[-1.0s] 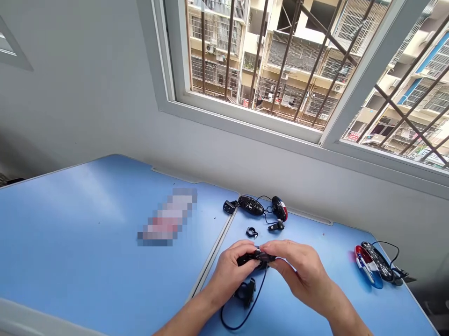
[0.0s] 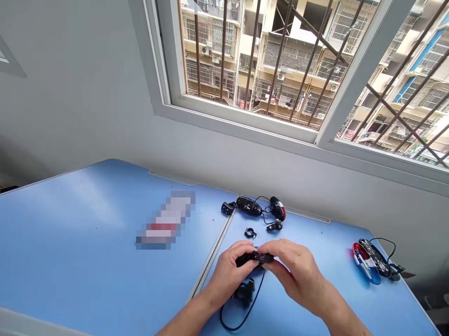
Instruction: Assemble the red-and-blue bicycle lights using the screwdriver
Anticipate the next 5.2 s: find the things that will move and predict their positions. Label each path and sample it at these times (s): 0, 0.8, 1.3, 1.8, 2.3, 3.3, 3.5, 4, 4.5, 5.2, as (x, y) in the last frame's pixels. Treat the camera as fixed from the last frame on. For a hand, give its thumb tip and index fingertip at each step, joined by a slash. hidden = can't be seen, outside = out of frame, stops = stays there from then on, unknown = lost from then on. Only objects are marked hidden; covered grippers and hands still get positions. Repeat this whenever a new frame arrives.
black-handled screwdriver: (265, 258) (267, 250) (265, 247) (264, 252) (264, 250) (264, 252) (265, 251) (273, 249) (301, 265) (292, 283)
left hand: (255, 261)/(260, 258) (257, 259)/(262, 256) (258, 260)/(261, 257) (256, 260)/(263, 255) (257, 259)/(261, 257) (257, 260)/(262, 257) (257, 260)/(262, 257) (258, 262)/(262, 258) (253, 264)/(258, 256) (255, 265)/(258, 248)
right hand: (268, 261)/(257, 254) (269, 259)/(264, 253) (268, 256)/(259, 247) (265, 259)/(256, 257) (271, 255)/(262, 240) (270, 256)/(261, 246) (271, 257)/(261, 248) (281, 259)/(275, 248) (318, 267)/(317, 265) (307, 299)/(302, 293)

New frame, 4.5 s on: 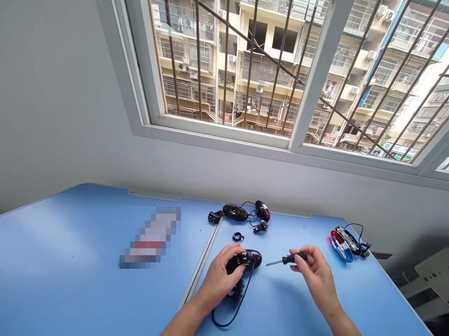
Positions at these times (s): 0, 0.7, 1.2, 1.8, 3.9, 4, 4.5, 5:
black-handled screwdriver: (288, 259) (282, 280) (281, 283) stops
red-and-blue bicycle light with wired switch: (244, 260) (244, 260) (242, 258) (245, 256) (268, 246) (276, 245) (325, 256) (322, 260)
left hand: (241, 265)/(246, 257) (243, 265)/(246, 249) (244, 263)/(244, 250) (243, 263)/(243, 246) unknown
right hand: (297, 255)/(298, 254) (293, 288)/(288, 283) (294, 289)/(291, 276) (274, 256)/(269, 245) (282, 244)/(272, 241) (291, 243)/(281, 239) (328, 257)/(325, 250) (325, 267)/(325, 255)

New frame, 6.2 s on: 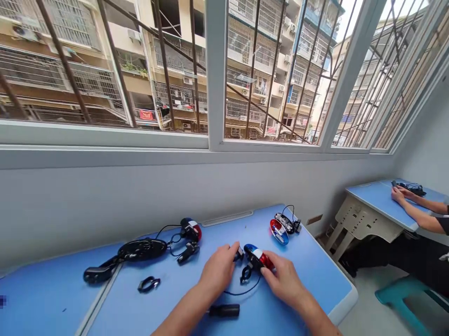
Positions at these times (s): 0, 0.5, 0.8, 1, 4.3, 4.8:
red-and-blue bicycle light with wired switch: (258, 259) (243, 229) (235, 227) (233, 228) (229, 228) (229, 228)
black bicycle light base with wired switch: (285, 223) (285, 223) (285, 223) (285, 223) (289, 223) (297, 218)
left hand: (229, 262)/(240, 247) (236, 233)/(234, 224) (228, 232)/(228, 223) (225, 231)/(224, 223) unknown
right hand: (266, 269)/(260, 256) (246, 232)/(245, 229) (239, 232)/(240, 225) (237, 233)/(238, 225) (294, 231)/(292, 220) (299, 225)/(301, 219)

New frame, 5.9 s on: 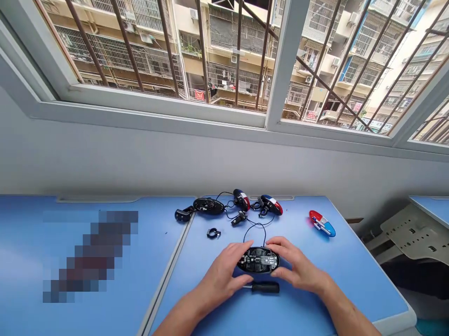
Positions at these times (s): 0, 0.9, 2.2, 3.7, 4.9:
black bicycle light base with wired switch: (258, 260) (257, 263) (249, 251) (252, 257) (248, 253)
left hand: (245, 275)/(255, 242) (250, 276)/(255, 251) (247, 264)/(247, 249) (110, 228)/(106, 222) (245, 259)/(248, 240)
right hand: (272, 273)/(263, 250) (273, 277)/(265, 244) (252, 290)/(240, 291) (267, 250)/(264, 250) (265, 250)/(261, 247)

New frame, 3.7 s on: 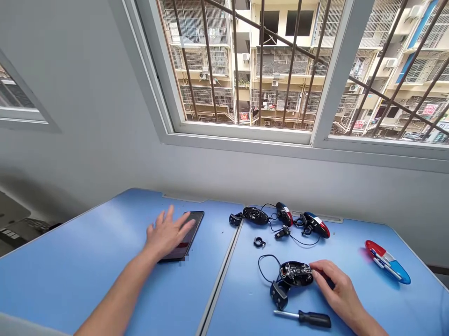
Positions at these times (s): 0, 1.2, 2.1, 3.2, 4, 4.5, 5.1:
black bicycle light base with wired switch: (297, 273) (292, 269) hidden (293, 275) (300, 283) (302, 286) (303, 291)
red-and-blue light cover: (387, 262) (387, 262) (387, 262) (389, 260) (383, 254) stops
small blue battery: (382, 260) (382, 260) (383, 254) (382, 247) (308, 261) (308, 265) (308, 270)
left hand: (191, 218)/(188, 214) (289, 274)/(291, 254) unknown
right hand: (313, 271)/(309, 270) (311, 271)/(305, 266) (396, 262)/(386, 261) (383, 250)/(375, 231) (311, 274)/(303, 254) (311, 276)/(303, 261) (312, 282)/(302, 266)

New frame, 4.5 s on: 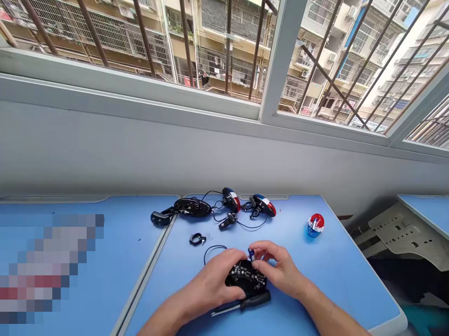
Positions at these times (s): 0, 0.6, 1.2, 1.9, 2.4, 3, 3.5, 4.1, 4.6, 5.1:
black bicycle light base with wired switch: (246, 277) (247, 281) (246, 285) (245, 288) (243, 287) (241, 279) (243, 281) (244, 280) (243, 265) (245, 259)
small blue battery: (251, 256) (250, 262) (249, 269) hidden hidden (240, 266) (237, 270) hidden hidden hidden
left hand: (235, 291)/(247, 269) (245, 298)/(251, 271) (240, 299)/(248, 278) (236, 300)/(243, 286) (235, 300)/(243, 283) (232, 295)/(244, 272) (235, 295)/(243, 274) (233, 297)/(240, 275) (240, 278)/(242, 258) (235, 279)/(249, 252)
right hand: (255, 264)/(247, 251) (256, 270)/(245, 258) (256, 274)/(245, 269) (253, 281)/(244, 277) (251, 288)/(239, 272) (254, 279)/(243, 269) (249, 292)/(240, 269) (249, 291)/(237, 274) (255, 276)/(252, 241) (257, 260)/(261, 240)

